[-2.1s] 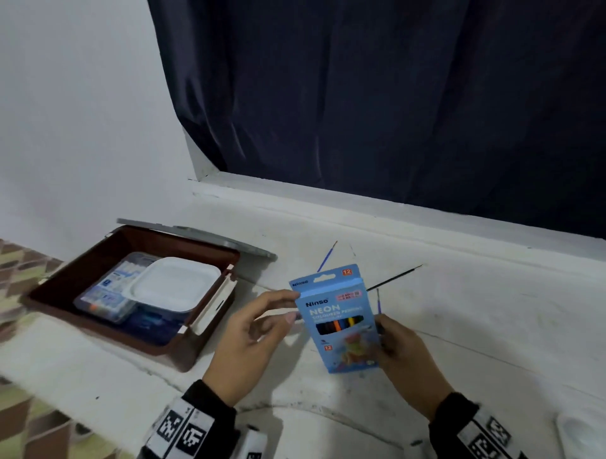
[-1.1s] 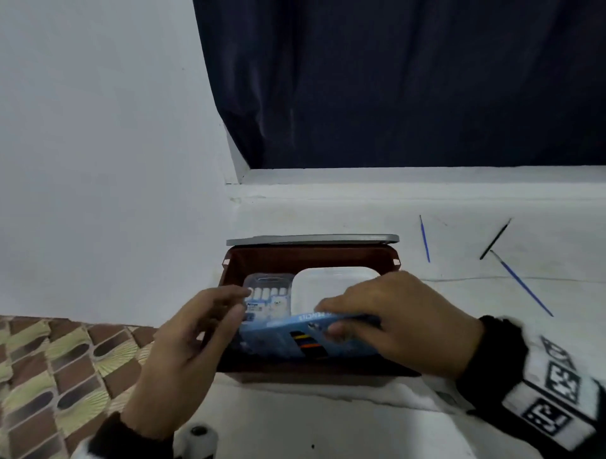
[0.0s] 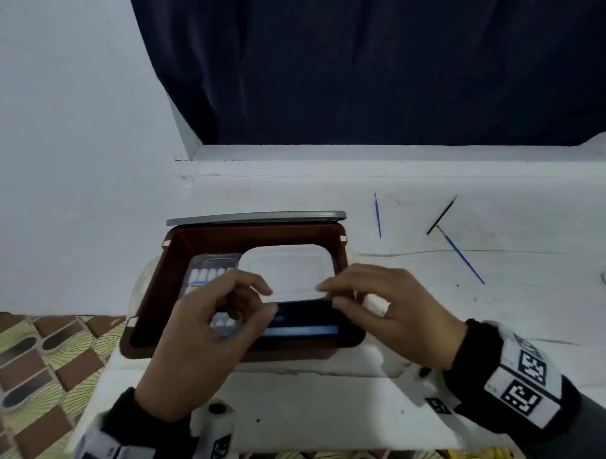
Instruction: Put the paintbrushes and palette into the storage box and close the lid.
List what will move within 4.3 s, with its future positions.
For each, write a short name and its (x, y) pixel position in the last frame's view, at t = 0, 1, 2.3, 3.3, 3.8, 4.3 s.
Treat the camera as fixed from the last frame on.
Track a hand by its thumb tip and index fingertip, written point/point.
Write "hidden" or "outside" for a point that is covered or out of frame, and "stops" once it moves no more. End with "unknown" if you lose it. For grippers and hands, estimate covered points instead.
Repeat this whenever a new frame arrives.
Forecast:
blue paintbrush: (378, 216) (381, 199) (448, 223) (494, 216) (505, 245) (551, 176)
black paintbrush: (441, 216) (441, 216) (456, 220) (494, 236) (508, 271) (561, 189)
blue paintbrush: (461, 256) (482, 244) (506, 231) (529, 242) (516, 250) (566, 182)
left hand: (279, 308)/(269, 298) (402, 218)/(386, 206) (447, 222)/(439, 218) (499, 233)/(499, 240) (514, 263)/(507, 268) (489, 200)/(519, 204)
right hand: (338, 296)/(321, 287) (496, 254)/(490, 257) (507, 236)/(516, 235) (537, 231)/(526, 238) (520, 241)/(513, 243) (587, 161)/(577, 161)

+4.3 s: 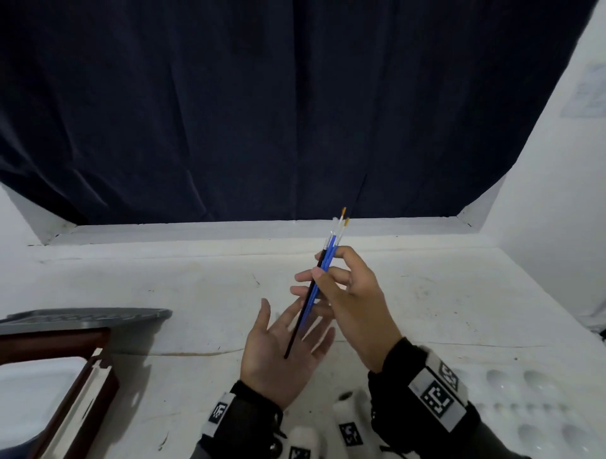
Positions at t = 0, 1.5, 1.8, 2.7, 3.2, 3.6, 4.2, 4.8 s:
blue paintbrush: (319, 273) outside (13, 388) (26, 387) stops
black paintbrush: (309, 292) outside outside (1, 390) stops
blue paintbrush: (320, 282) outside (4, 393) (21, 396) stops
white paint palette: (530, 412) (530, 412) (530, 412) (530, 412) (530, 412) (436, 376) (320, 372) (266, 360)
left hand: (268, 298)/(314, 297) outside outside outside outside/(245, 426) (222, 444)/(232, 427) (196, 437)/(205, 415) outside/(63, 397)
right hand: (319, 264)/(318, 262) outside outside (143, 415)/(146, 393) (407, 425)/(439, 394) (361, 410)/(371, 380) (329, 426)/(339, 400) (278, 354)/(278, 349)

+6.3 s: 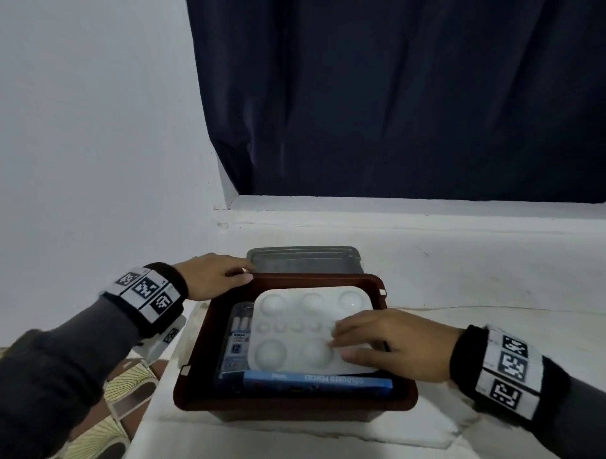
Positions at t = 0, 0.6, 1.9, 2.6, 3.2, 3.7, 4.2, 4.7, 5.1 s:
white paint palette: (311, 328) (318, 345) (318, 345) (318, 345) hidden hidden hidden hidden hidden
gray plastic lid: (305, 260) (305, 260) (294, 236) (297, 248) (299, 339) (299, 338) (301, 339) (295, 336) (298, 303)
brown storage box: (295, 345) (295, 345) (295, 345) (295, 345) (295, 345) (295, 345) (295, 345) (295, 345) (299, 359)
left hand: (253, 274)/(259, 274) (231, 255)/(238, 256) (245, 228)/(252, 206) (205, 248)/(210, 214) (202, 343)/(209, 306) (200, 337)/(210, 317) (210, 346)/(214, 305) (211, 330)/(225, 308) (226, 293)/(216, 276)
right hand: (345, 350)/(330, 344) (379, 244)/(371, 253) (350, 247)/(355, 235) (377, 235)/(380, 209) (376, 331)/(381, 313) (389, 320)/(391, 306) (387, 322)/(387, 301) (360, 339)/(364, 315) (356, 303)/(373, 269)

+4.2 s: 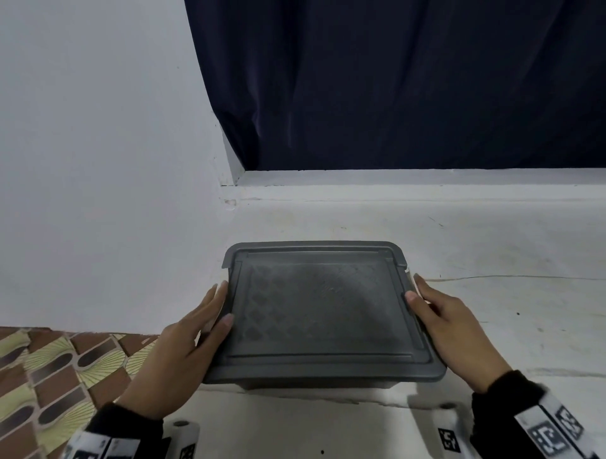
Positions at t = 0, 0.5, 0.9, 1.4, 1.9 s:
gray plastic lid: (319, 310) (313, 307) (314, 274) (311, 214) (309, 183)
brown storage box: (319, 374) (319, 374) (316, 322) (313, 253) (309, 216)
left hand: (228, 318)/(229, 278) (228, 302)/(241, 281) (240, 267)/(229, 250) (251, 210)/(244, 213) (259, 178)/(253, 192)
right hand: (406, 291)/(405, 271) (381, 308)/(381, 285) (373, 273)/(390, 239) (361, 214)/(368, 197) (350, 183)/(356, 175)

